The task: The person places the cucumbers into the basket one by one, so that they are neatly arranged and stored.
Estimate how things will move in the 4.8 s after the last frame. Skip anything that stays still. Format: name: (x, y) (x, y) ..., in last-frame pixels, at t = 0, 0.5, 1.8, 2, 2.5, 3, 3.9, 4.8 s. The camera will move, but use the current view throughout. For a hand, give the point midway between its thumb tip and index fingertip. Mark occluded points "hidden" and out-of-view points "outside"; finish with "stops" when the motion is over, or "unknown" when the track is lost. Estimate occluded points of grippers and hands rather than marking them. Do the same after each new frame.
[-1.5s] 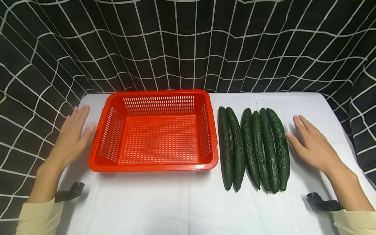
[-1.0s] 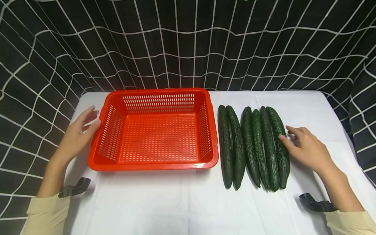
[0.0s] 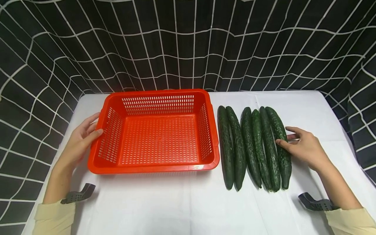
dark green cucumber: (283, 144) (284, 144) (274, 131) (268, 129) (255, 123) (245, 118) (213, 108) (179, 102)
left hand: (118, 121) (120, 122) (119, 126) stops
right hand: (281, 132) (282, 132) (269, 117) (262, 115) (249, 111) (239, 107) (209, 98) (179, 101)

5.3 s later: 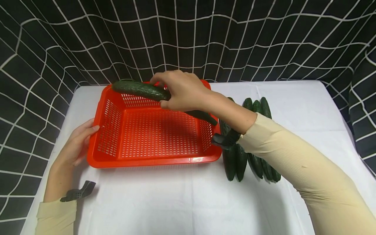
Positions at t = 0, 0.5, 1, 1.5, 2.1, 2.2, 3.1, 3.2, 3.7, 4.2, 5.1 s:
dark green cucumber: (166, 96) (160, 103) (167, 125) stops
right hand: (167, 96) (161, 104) (161, 101) (171, 97) (196, 94) (201, 95) (245, 102) (249, 103) (265, 114) (268, 121) (271, 126)

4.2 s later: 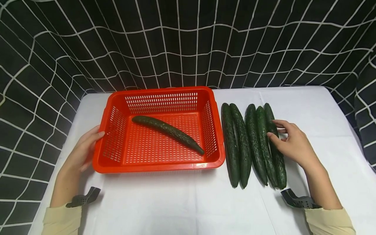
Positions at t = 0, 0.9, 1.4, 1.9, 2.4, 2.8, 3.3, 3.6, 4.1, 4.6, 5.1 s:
dark green cucumber: (276, 145) (275, 146) (277, 147) (280, 144) (280, 142) (278, 136) (274, 128) (270, 123) (264, 117) (253, 112) (237, 107)
right hand: (271, 126) (275, 132) (277, 133) (279, 131) (278, 129) (276, 124) (270, 116) (266, 113) (258, 110) (247, 107) (232, 103)

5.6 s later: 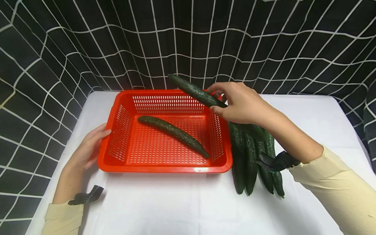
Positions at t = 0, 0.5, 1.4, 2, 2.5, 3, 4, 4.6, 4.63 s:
dark green cucumber: (219, 106) (192, 108) (169, 138) stops
right hand: (216, 103) (193, 106) (178, 114) (217, 111) (238, 114) (253, 120) (269, 127) (271, 134) (271, 134)

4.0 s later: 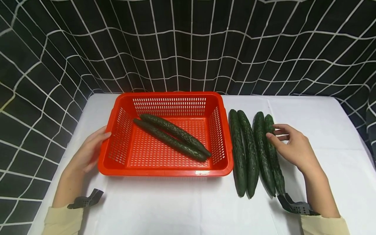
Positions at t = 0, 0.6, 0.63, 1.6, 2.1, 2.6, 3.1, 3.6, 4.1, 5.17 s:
dark green cucumber: (273, 157) (273, 156) (273, 156) (274, 157) (275, 157) (277, 156) (280, 152) (276, 144) (272, 138) (254, 122)
right hand: (270, 129) (272, 135) (272, 135) (272, 142) (274, 141) (274, 143) (278, 138) (272, 132) (268, 126) (250, 113)

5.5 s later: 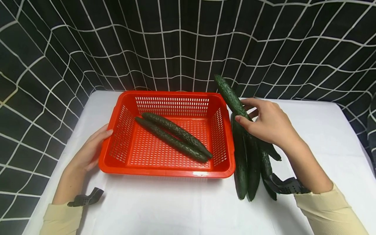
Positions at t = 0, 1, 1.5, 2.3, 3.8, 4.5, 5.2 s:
dark green cucumber: (246, 120) (207, 116) (188, 120) (168, 132) (170, 150) stops
right hand: (241, 111) (207, 111) (189, 116) (172, 125) (217, 116) (246, 121) (261, 129)

